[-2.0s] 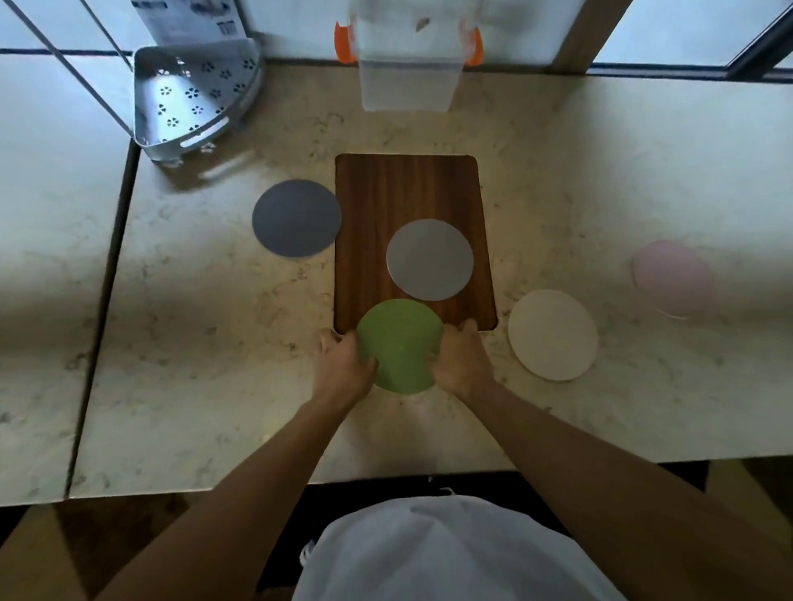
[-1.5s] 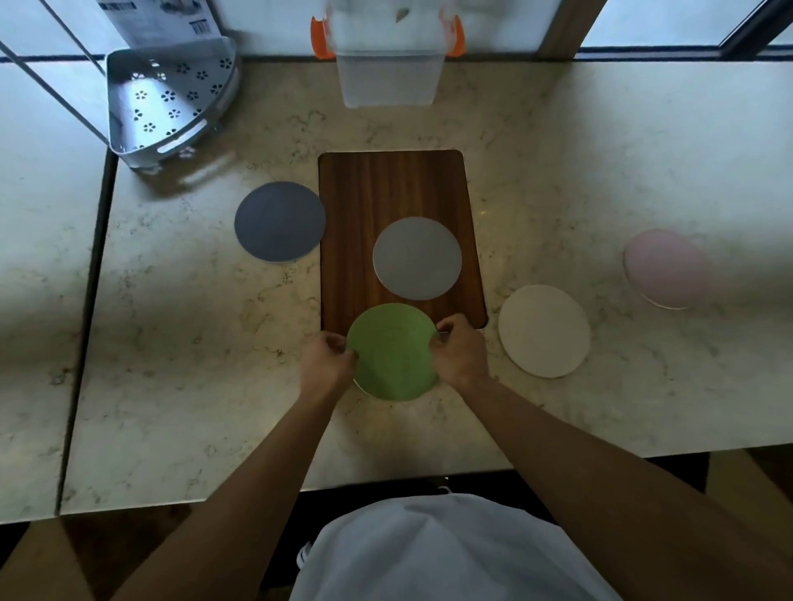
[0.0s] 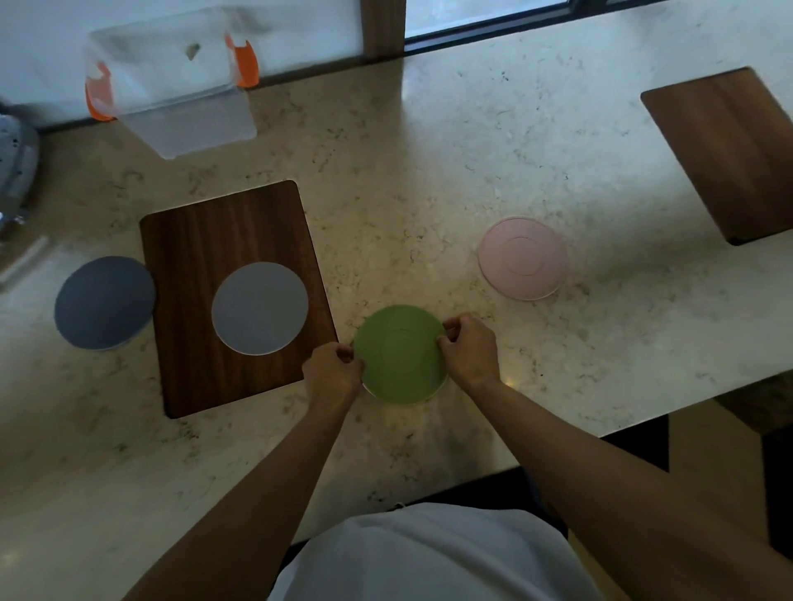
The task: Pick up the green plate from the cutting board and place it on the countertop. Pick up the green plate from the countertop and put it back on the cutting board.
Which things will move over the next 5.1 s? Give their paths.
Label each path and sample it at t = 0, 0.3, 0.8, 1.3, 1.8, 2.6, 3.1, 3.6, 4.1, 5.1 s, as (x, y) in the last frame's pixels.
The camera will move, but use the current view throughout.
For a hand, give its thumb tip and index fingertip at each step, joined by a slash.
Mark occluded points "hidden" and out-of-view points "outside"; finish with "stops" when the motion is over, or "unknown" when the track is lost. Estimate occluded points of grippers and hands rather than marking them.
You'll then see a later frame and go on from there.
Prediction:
green round plate: (401, 353) (401, 354) (403, 355) (434, 327) (522, 256) (530, 253) (530, 257) (497, 275) (354, 303) (253, 307)
left hand: (360, 360)/(357, 357) (360, 360)/(358, 359) (359, 361)/(359, 364) (396, 320)/(396, 316) (479, 251)/(480, 243) (485, 248)/(494, 251) (492, 251)/(496, 244) (466, 262)/(466, 256) (300, 298)/(306, 303) (210, 320)/(211, 307)
right hand: (442, 336)/(446, 327) (439, 337)/(446, 329) (437, 336)/(448, 337) (476, 308)/(484, 303) (562, 248)/(565, 247) (566, 244)/(570, 246) (563, 255)/(569, 254) (533, 266)/(536, 264) (390, 286)/(388, 282) (289, 281)/(294, 279)

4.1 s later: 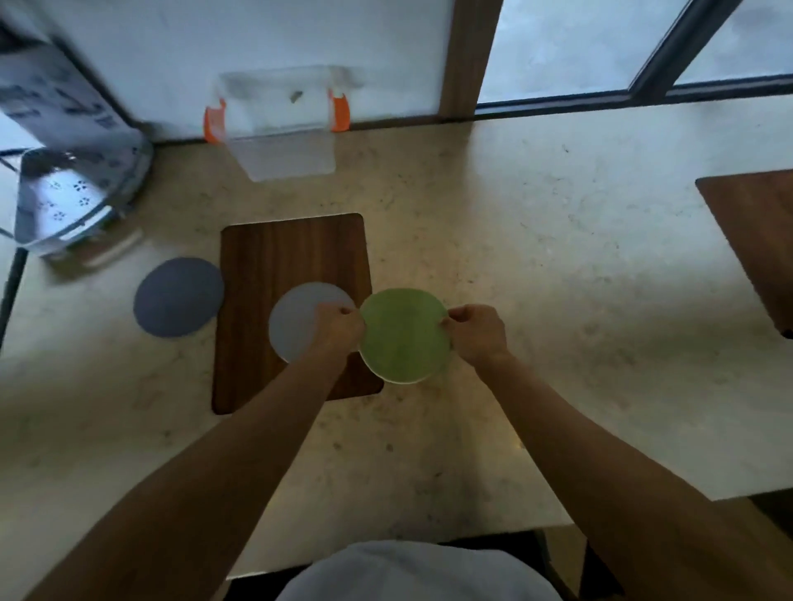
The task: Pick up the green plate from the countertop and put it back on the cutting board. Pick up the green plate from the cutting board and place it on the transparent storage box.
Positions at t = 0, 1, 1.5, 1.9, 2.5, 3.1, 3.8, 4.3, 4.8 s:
green round plate: (404, 335) (311, 323) (308, 325) (312, 325) (309, 325) (198, 315) (175, 297) stops
left hand: (354, 322)/(359, 327) (268, 328)/(271, 317) (265, 329)/(274, 326) (267, 324)/(272, 328) (272, 328)/(271, 318) (153, 322)/(156, 320) (130, 310)/(139, 298) (125, 316)/(135, 312) (135, 307)/(132, 299)
right hand: (440, 323)/(438, 319) (345, 304)/(350, 303) (343, 307)/(352, 307) (344, 309)/(356, 308) (345, 307)/(352, 302) (235, 291)/(244, 286) (211, 272)/(220, 271) (209, 275)/(217, 282) (206, 279)/(216, 273)

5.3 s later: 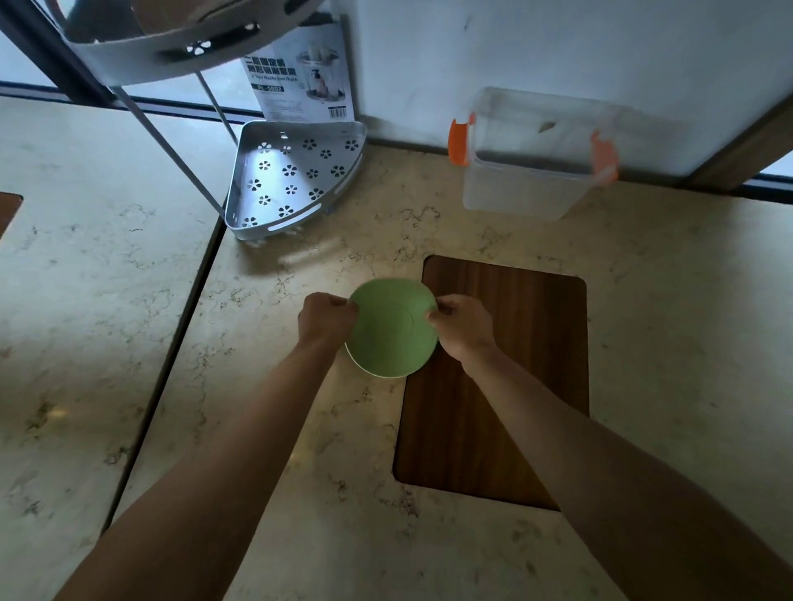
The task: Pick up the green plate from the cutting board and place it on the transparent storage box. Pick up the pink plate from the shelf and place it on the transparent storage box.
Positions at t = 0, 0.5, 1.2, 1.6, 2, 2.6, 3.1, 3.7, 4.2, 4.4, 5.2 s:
green round plate: (390, 327) (487, 249) (565, 84) (544, 117) (537, 126) stops
peach-pink "Exquisite" plates with hanging tabs: (174, 12) (174, 12) (174, 12) (174, 12) (174, 12) (174, 12) (174, 12) (174, 12) (174, 12) (174, 12) (239, 5)
left hand: (352, 309)/(359, 314) (447, 228)/(441, 226) (509, 82)/(517, 71) (496, 113)/(499, 104) (490, 115)/(493, 105) (492, 111)/(487, 102) (486, 99)/(471, 76) (399, 76)/(377, 40) (215, 20)/outside (222, 33)/outside outside/(220, 17)
right hand: (430, 308)/(432, 302) (536, 222)/(534, 214) (612, 73)/(616, 58) (588, 118)/(588, 108) (577, 127)/(582, 116) (581, 124)/(589, 111) (560, 111)/(590, 74) (460, 64)/(488, 40) (301, 15)/(339, 60) outside/(289, 34) outside/(271, 24)

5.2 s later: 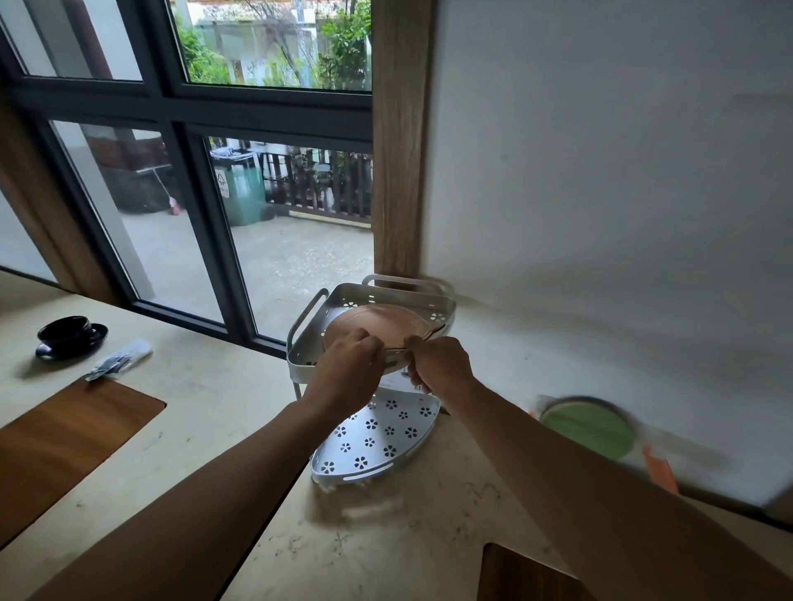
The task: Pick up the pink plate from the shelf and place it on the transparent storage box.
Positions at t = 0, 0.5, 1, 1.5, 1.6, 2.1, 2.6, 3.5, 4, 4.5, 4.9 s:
peach-pink "Exquisite" plates with hanging tabs: (378, 328) (386, 320) (427, 311) (517, 387) (563, 418) (669, 497) (647, 461) (580, 431) (576, 433) stops
left hand: (381, 348)/(378, 357) (381, 344)/(387, 339) (405, 311)/(403, 318) (481, 361)/(476, 326) (496, 379)/(491, 352) (627, 471)/(645, 462) (611, 437)/(616, 426) (550, 406)/(556, 405) (553, 404)/(554, 402) (557, 417)/(553, 398) (557, 415)/(555, 402)
right hand: (409, 340)/(406, 363) (406, 318)/(414, 330) (447, 289)/(433, 297) (596, 343)/(609, 370) (641, 365)/(662, 392) outside (772, 446)/(774, 470) (636, 427)/(638, 424) (631, 428)/(634, 425) (631, 436)/(631, 426) (629, 437)/(630, 427)

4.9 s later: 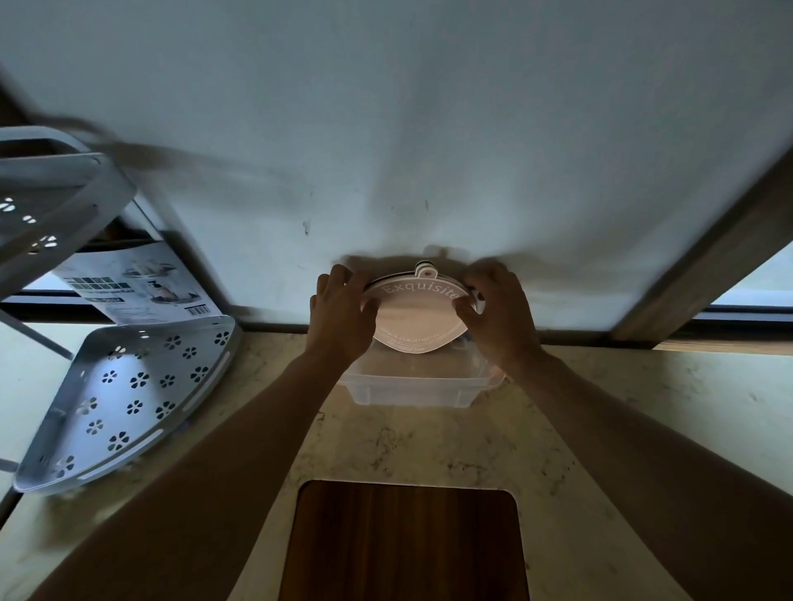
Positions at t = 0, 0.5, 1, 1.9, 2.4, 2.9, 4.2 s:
left hand: (372, 300)/(370, 282) (371, 299)/(370, 285) (367, 302)/(370, 298) (372, 290)/(375, 284) (371, 295)/(368, 281) (372, 300)/(366, 283) (364, 298)/(363, 287)

